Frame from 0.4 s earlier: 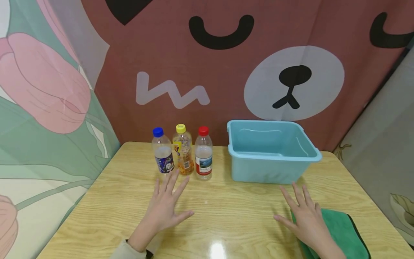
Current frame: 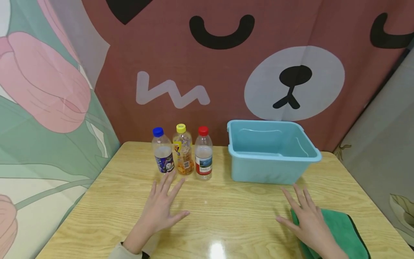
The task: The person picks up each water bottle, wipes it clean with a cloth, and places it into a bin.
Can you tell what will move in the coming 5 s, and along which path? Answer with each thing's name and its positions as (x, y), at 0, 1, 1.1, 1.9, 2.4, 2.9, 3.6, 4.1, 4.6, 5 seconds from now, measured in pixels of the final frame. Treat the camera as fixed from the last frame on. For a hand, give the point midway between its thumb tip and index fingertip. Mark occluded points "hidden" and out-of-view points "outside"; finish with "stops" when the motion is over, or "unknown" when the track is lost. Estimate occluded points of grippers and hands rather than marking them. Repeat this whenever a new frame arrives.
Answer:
green cloth with black trim: (337, 234) (337, 234) (337, 234) (323, 228) (321, 230) (315, 229) (308, 215) (304, 205) (301, 202) (298, 202)
left hand: (188, 195) (174, 183) (171, 181) (162, 176) (157, 169) (152, 162) (153, 151) (158, 143) stops
right hand: (281, 202) (321, 229) (319, 233) (314, 232) (312, 239) (312, 235) (308, 211) (309, 199) (305, 196) (302, 197)

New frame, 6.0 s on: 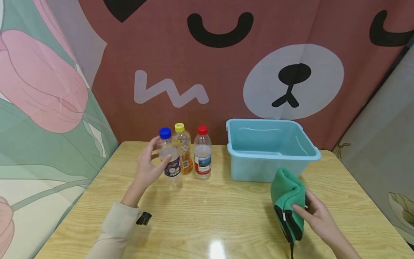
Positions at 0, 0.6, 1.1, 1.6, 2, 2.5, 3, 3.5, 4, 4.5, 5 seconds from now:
clear bottle with blue cap: (170, 160) (179, 164) (192, 170) (205, 176) (215, 179) (223, 184) stops
green cloth with black trim: (289, 202) (274, 200) (270, 193) (268, 188) (264, 185) (258, 181) (254, 182) (251, 186) (249, 191) (245, 194) (242, 198)
left hand: (167, 147) (176, 152) (188, 158) (204, 163) (215, 166) (223, 172) stops
right hand: (295, 194) (279, 192) (275, 185) (273, 183) (269, 180) (265, 177) (260, 177) (255, 178) (250, 181) (245, 184) (241, 188)

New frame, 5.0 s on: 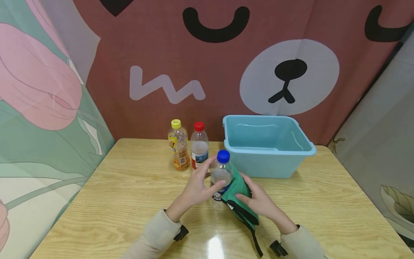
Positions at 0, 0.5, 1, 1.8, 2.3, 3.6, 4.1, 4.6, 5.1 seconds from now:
green cloth with black trim: (239, 194) (243, 193) (249, 187) (247, 183) (244, 186) (237, 194) (236, 199) (240, 197) (245, 188)
right hand: (237, 183) (245, 183) (251, 177) (250, 174) (246, 176) (234, 179) (232, 183) (236, 184) (244, 176)

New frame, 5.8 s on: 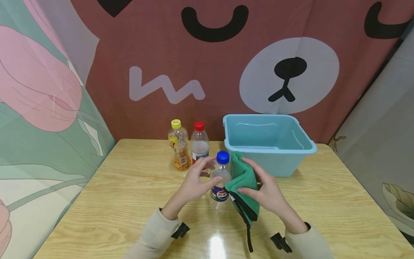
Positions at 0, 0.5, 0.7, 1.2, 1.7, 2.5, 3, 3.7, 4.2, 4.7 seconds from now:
green cloth with black trim: (243, 186) (240, 188) (239, 189) (238, 193) (237, 196) (246, 184) (246, 182) (244, 183) (243, 186) (241, 188)
right hand: (241, 174) (236, 175) (236, 176) (234, 181) (235, 183) (246, 173) (246, 171) (242, 172) (240, 175) (239, 177)

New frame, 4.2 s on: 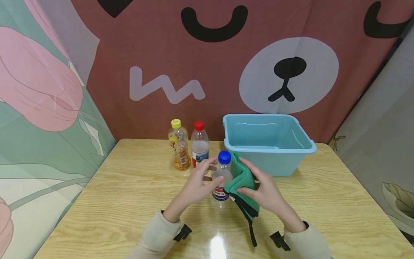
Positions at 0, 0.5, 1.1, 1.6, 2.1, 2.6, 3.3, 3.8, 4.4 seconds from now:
green cloth with black trim: (243, 185) (241, 187) (239, 195) (243, 194) (248, 188) (249, 180) (245, 185) (245, 188) (243, 190)
right hand: (240, 174) (239, 176) (236, 182) (240, 183) (247, 178) (249, 170) (242, 175) (241, 179) (238, 181)

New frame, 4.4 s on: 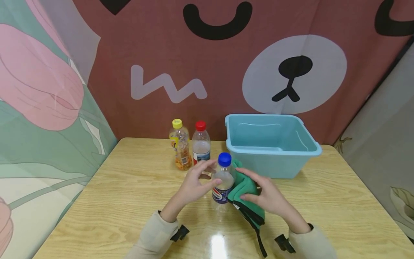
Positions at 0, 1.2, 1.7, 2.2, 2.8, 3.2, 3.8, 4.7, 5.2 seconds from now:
green cloth with black trim: (245, 193) (249, 186) (249, 180) (248, 180) (244, 182) (242, 185) (241, 193) (249, 184) (247, 184)
right hand: (240, 183) (248, 176) (249, 171) (246, 171) (240, 172) (239, 176) (237, 183) (248, 175) (243, 174)

